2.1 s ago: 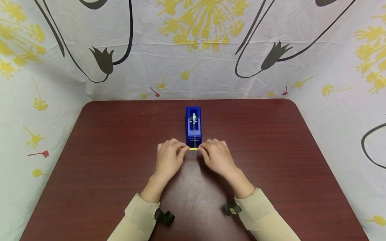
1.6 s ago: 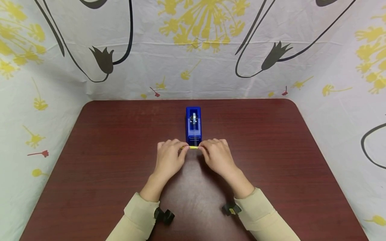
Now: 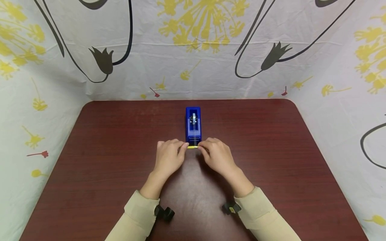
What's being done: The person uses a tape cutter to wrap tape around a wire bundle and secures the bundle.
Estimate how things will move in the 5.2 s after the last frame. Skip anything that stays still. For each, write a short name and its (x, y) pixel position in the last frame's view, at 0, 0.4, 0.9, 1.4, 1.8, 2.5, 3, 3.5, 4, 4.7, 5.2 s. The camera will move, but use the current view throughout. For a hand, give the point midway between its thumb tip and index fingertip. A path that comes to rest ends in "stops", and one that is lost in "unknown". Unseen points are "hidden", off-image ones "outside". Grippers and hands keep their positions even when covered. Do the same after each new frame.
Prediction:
left hand: (191, 145) (189, 147) (189, 144) (190, 144) (189, 145) (190, 144) (190, 144) (190, 145) (190, 142) (194, 133) (197, 134)

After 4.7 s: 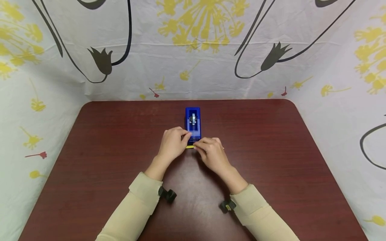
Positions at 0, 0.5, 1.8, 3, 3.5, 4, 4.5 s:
left hand: (194, 134) (197, 134) (196, 136) (196, 135) (191, 137) (193, 143) (192, 148)

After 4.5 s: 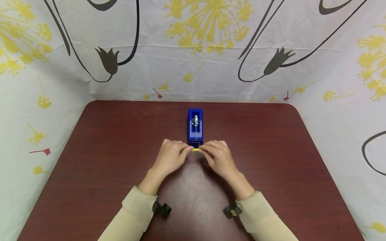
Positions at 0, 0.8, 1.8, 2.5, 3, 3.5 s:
yellow wire bundle: (196, 150) (196, 150) (195, 151) (194, 152) (193, 153) (191, 159)
left hand: (194, 149) (195, 150) (194, 152) (194, 153) (192, 153) (189, 158)
right hand: (203, 150) (203, 150) (201, 152) (200, 153) (200, 153) (200, 158)

